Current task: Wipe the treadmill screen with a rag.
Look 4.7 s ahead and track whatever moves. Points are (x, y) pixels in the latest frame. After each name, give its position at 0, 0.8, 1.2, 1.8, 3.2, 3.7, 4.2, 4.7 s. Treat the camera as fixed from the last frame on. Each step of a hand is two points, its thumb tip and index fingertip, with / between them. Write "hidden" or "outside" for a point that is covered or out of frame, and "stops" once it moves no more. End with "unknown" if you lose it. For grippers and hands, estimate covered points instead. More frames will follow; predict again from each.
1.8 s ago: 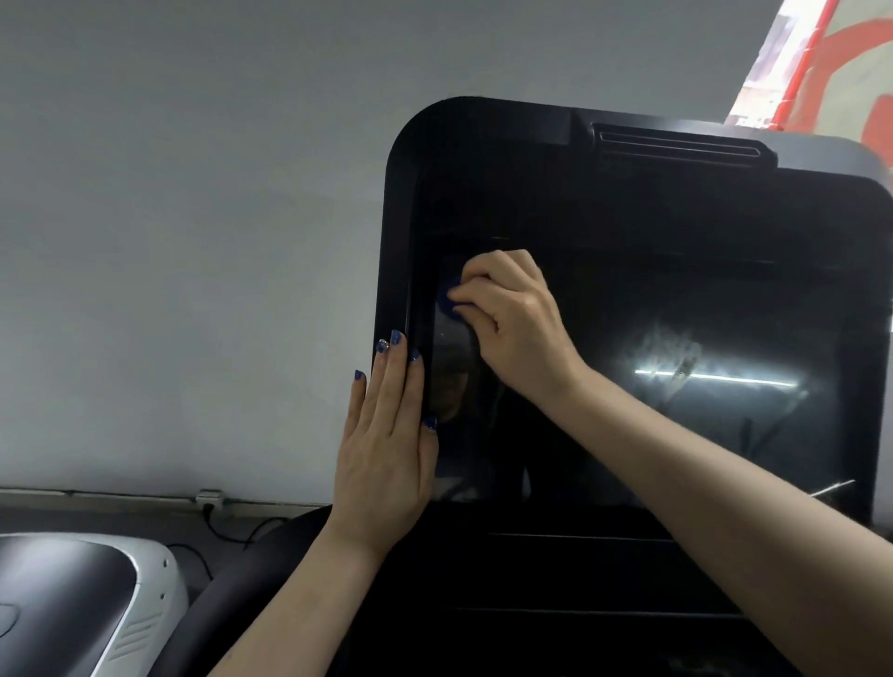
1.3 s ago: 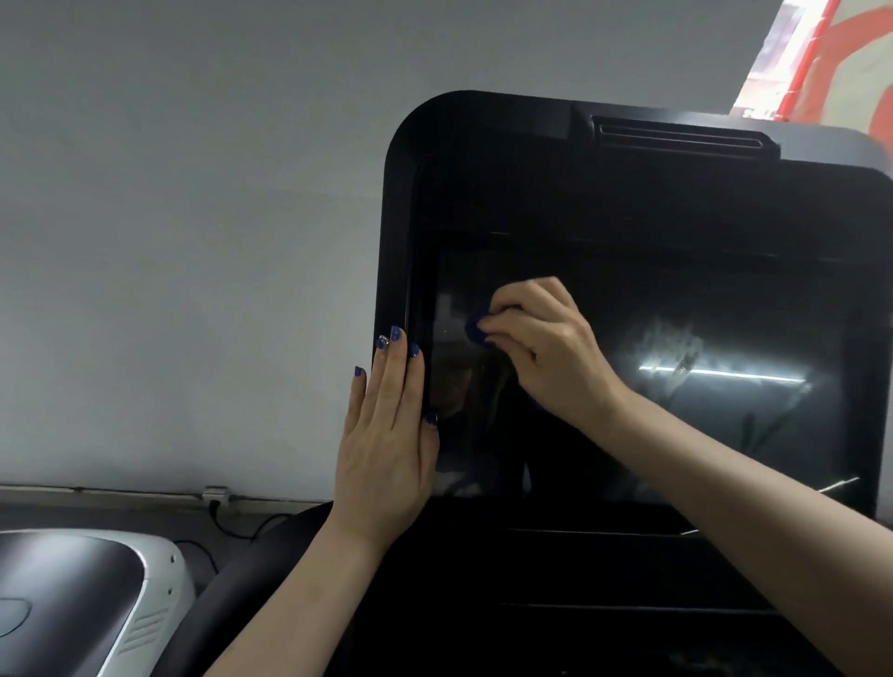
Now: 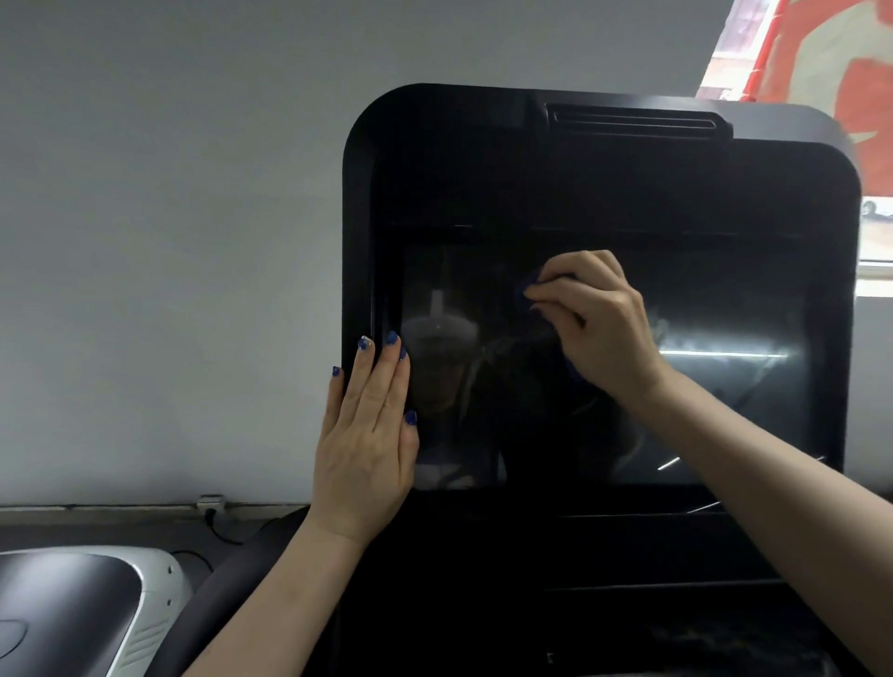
blue rag: (526, 289) (553, 306) (561, 316) (580, 296) (636, 328) (654, 318) (635, 307) (626, 306)
left hand: (400, 405)/(394, 347) (437, 408)/(436, 351) (441, 412)/(438, 354) stops
right hand: (540, 290)/(536, 290) (563, 320)/(560, 312) (579, 321)/(573, 315) (602, 296)/(594, 290) (669, 321)/(648, 299) (688, 284)/(670, 283) (651, 319)/(667, 280) (634, 309)/(640, 283)

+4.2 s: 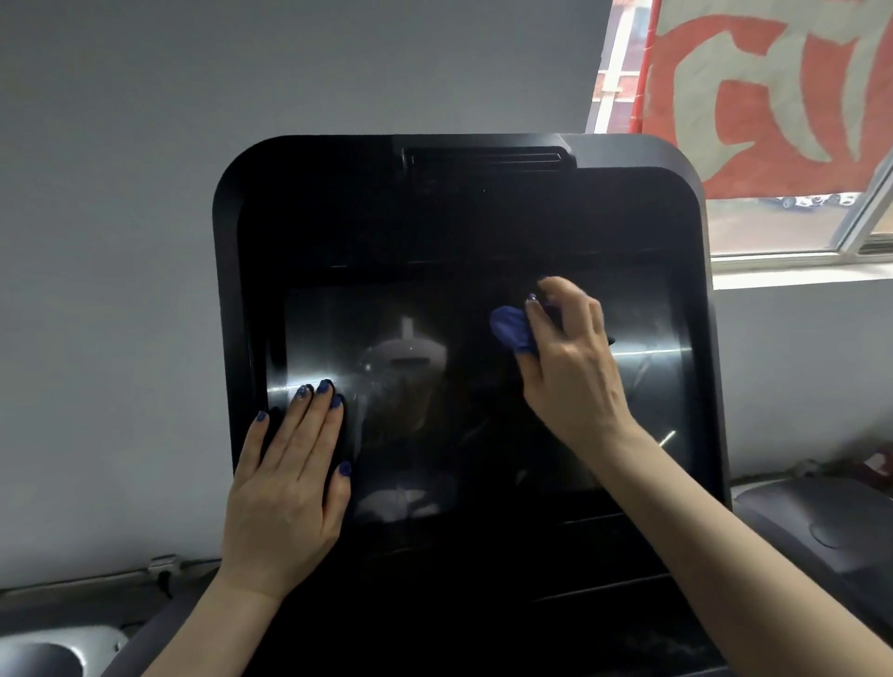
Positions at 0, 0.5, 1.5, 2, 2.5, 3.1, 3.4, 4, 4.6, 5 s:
blue rag: (512, 328) (504, 328) (520, 327) (551, 313) (569, 330) (594, 335) (609, 329) (631, 293) (641, 382) (624, 375)
left hand: (338, 454)/(327, 397) (337, 454)/(329, 397) (437, 454)/(434, 396) (444, 462)/(439, 405) stops
right hand: (526, 338)/(537, 301) (511, 331)/(514, 306) (527, 331)/(529, 320) (568, 316)/(567, 317) (567, 340)/(579, 332) (610, 336)/(611, 346) (629, 328)/(627, 339) (651, 295)/(648, 300) (660, 382)/(660, 391) (648, 381)/(641, 372)

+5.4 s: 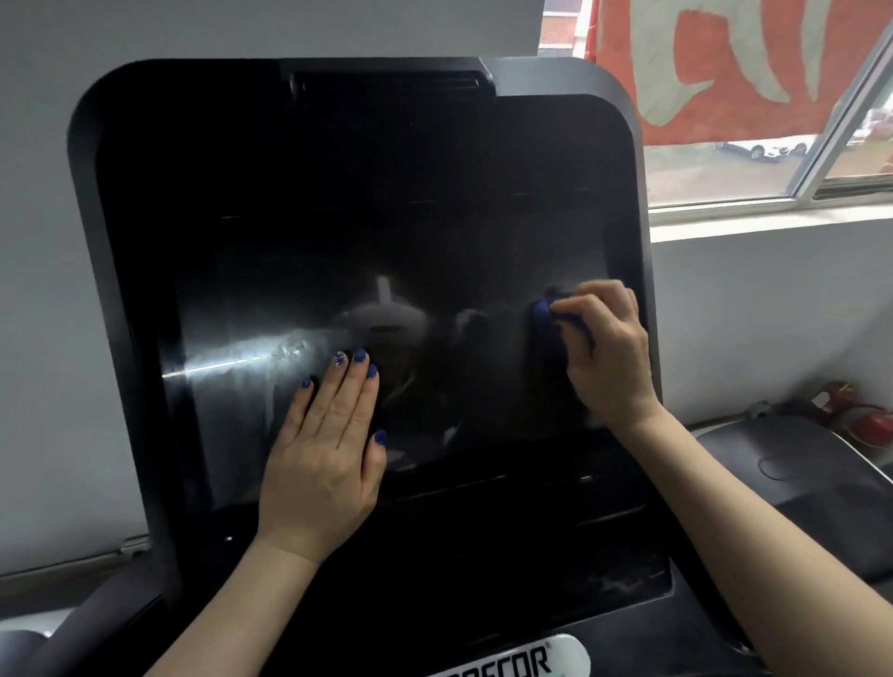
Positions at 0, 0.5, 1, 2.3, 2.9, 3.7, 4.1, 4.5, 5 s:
blue rag: (544, 313) (490, 309) (478, 316) (426, 335) (396, 314) (359, 349) (330, 343) (311, 343) (259, 352)
left hand: (371, 423)/(361, 366) (371, 425)/(361, 366) (372, 425)/(362, 366) (237, 448)/(230, 390) (237, 450)/(233, 392) (217, 475)/(204, 412) (216, 476)/(206, 413) (205, 483)/(190, 417) (201, 492)/(182, 424)
right hand: (568, 315)/(561, 309) (512, 313)/(504, 308) (492, 317)/(488, 312) (444, 337)/(439, 335) (409, 315)/(411, 314) (370, 346)/(371, 340) (340, 339)/(342, 332) (323, 343)/(317, 328) (274, 350)/(269, 342)

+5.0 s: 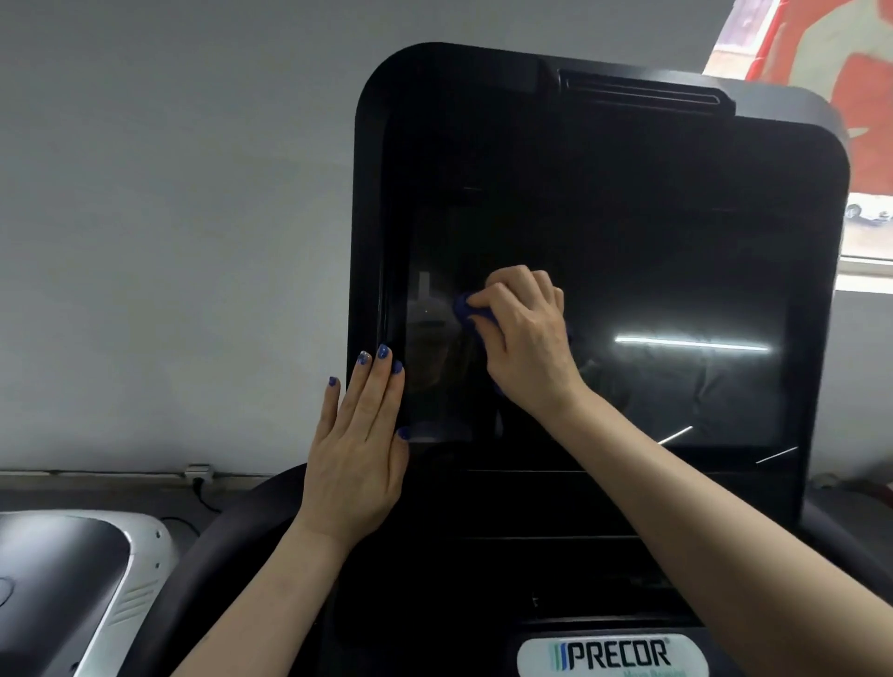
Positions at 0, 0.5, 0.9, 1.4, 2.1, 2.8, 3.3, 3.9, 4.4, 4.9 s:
blue rag: (466, 311) (441, 313) (410, 330) (419, 345) (469, 342) (513, 350) (561, 370) (574, 342) (602, 366) (636, 342)
left hand: (394, 423)/(390, 360) (394, 425)/(392, 361) (387, 435)/(379, 370) (387, 436)/(382, 371) (387, 434)/(380, 372) (430, 432)/(425, 376) (429, 433)/(426, 376) (492, 446)/(494, 385) (518, 439)/(520, 385) (518, 441)/(519, 386)
right hand: (479, 312)/(476, 304) (457, 318)/(453, 305) (427, 335)/(422, 327) (436, 350)/(431, 342) (483, 343)/(480, 336) (532, 349)/(525, 349) (575, 373)/(569, 368) (588, 346)/(582, 342) (611, 368)/(606, 358) (656, 347)/(647, 337)

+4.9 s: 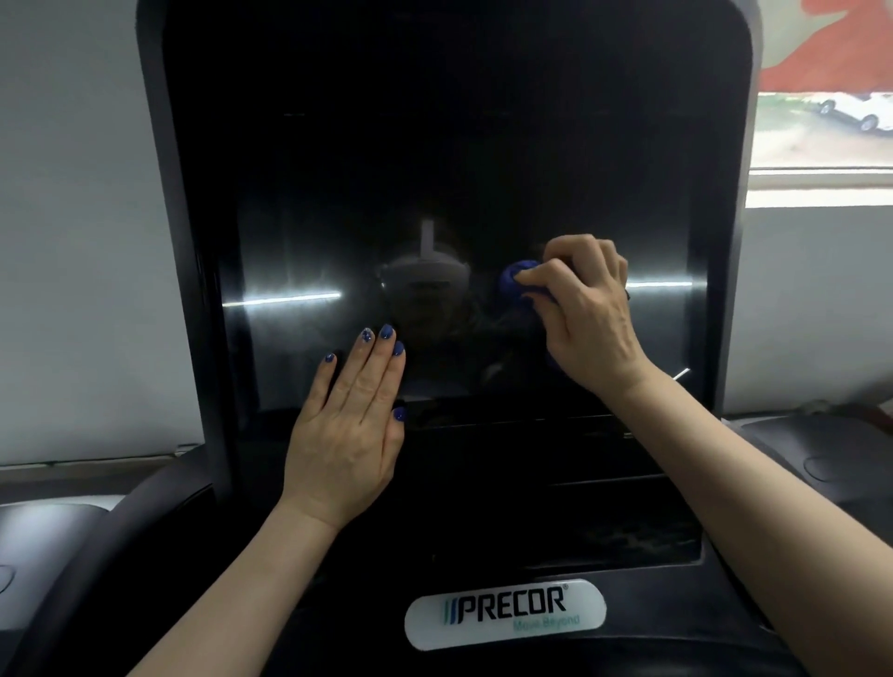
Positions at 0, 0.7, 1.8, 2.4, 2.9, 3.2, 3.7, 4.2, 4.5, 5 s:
blue rag: (515, 281) (573, 283) (631, 324) (629, 348) (595, 319) (579, 309) (550, 318) (547, 309) (538, 311) (489, 302)
left hand: (391, 400)/(389, 341) (390, 400)/(388, 340) (400, 395)/(398, 335) (400, 397)/(398, 336) (401, 396)/(399, 337) (401, 397)/(399, 339) (399, 396)/(399, 338) (327, 406)/(329, 347) stops
right hand: (536, 283)/(527, 273) (590, 288)/(584, 277) (652, 334)/(642, 322) (640, 348)/(641, 345) (604, 329)/(609, 325) (589, 314)/(595, 311) (557, 327)/(560, 313) (558, 312)/(560, 303) (549, 314)/(550, 309) (503, 304)/(499, 302)

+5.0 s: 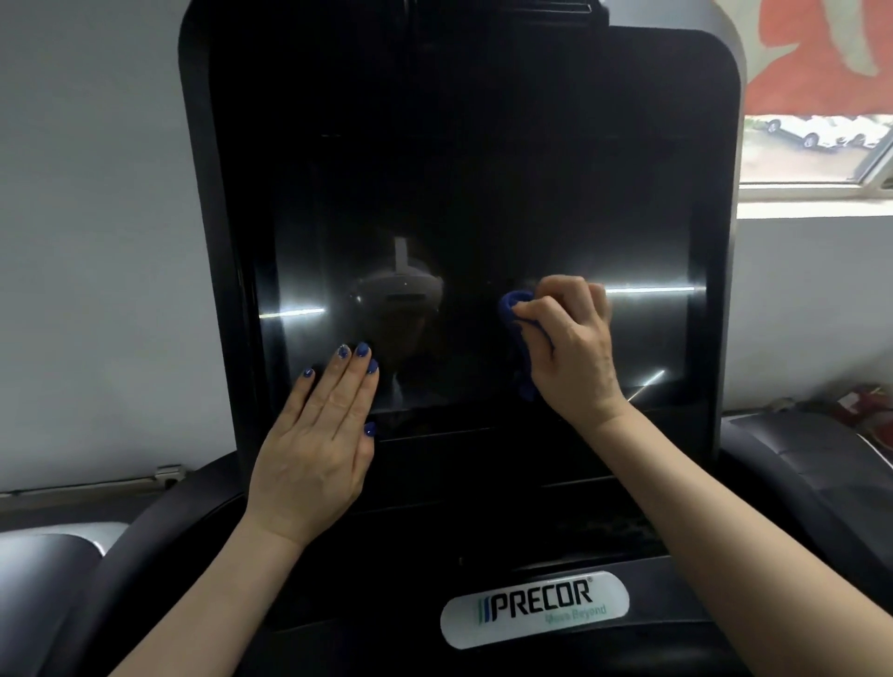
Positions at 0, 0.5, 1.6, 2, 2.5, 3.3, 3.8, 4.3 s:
blue rag: (512, 310) (480, 320) (478, 375) (478, 360) (440, 363) (393, 372) (393, 396) (341, 400)
left hand: (361, 414)/(362, 357) (362, 415)/(362, 358) (364, 415)/(365, 359) (298, 408)/(288, 347) (300, 411)/(290, 349) (269, 437)/(257, 376) stops
right hand: (526, 312)/(521, 310) (493, 324)/(489, 323) (490, 378)/(488, 376) (490, 365)/(487, 363) (452, 370)/(450, 367) (404, 380)/(402, 376) (405, 399)/(402, 392) (352, 406)/(349, 398)

